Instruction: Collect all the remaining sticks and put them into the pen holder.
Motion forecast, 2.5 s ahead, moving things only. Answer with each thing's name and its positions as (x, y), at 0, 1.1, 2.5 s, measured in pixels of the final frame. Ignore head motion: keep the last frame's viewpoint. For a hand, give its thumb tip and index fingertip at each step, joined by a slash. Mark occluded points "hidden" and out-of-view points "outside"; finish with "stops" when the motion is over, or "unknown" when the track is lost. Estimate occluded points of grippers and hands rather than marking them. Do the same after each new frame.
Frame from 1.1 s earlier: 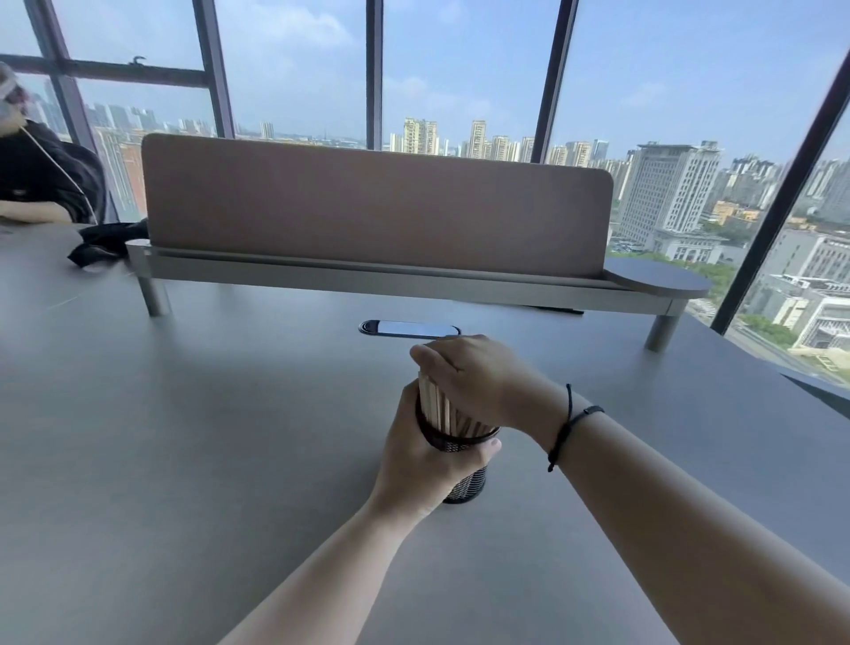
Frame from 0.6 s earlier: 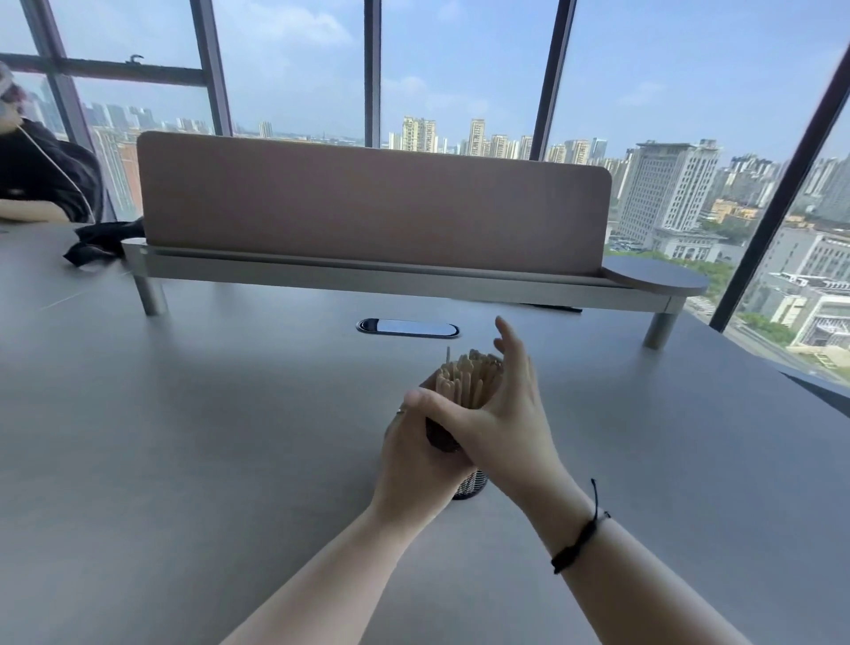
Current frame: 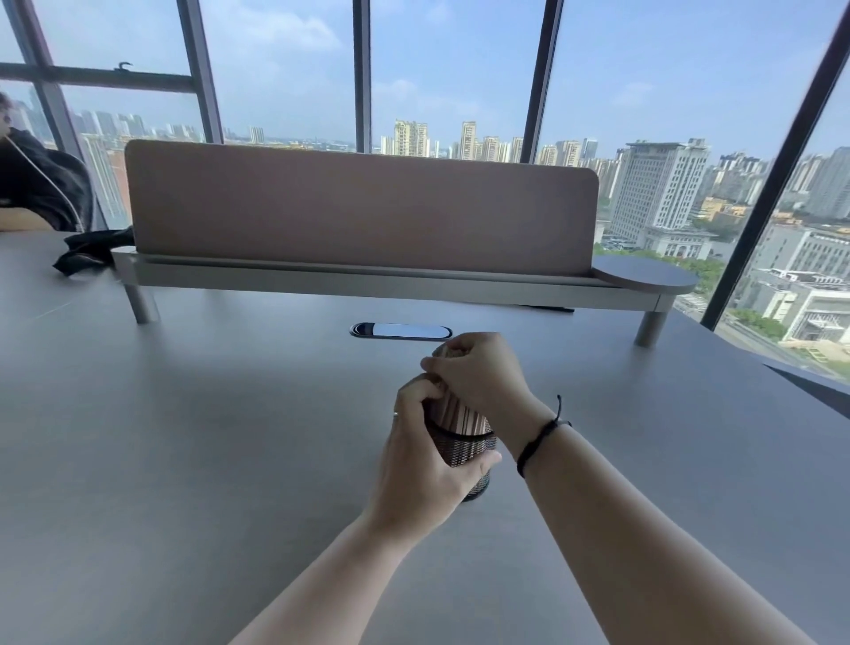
black mesh pen holder: (461, 452) (461, 439) (487, 335)
bundle of wooden sticks: (458, 412) (458, 383) (479, 307)
left hand: (499, 456)/(448, 387) (474, 447)/(463, 398) (488, 357)/(465, 327)
right hand: (427, 363)/(436, 367) (422, 448)/(470, 396) (470, 351)/(489, 329)

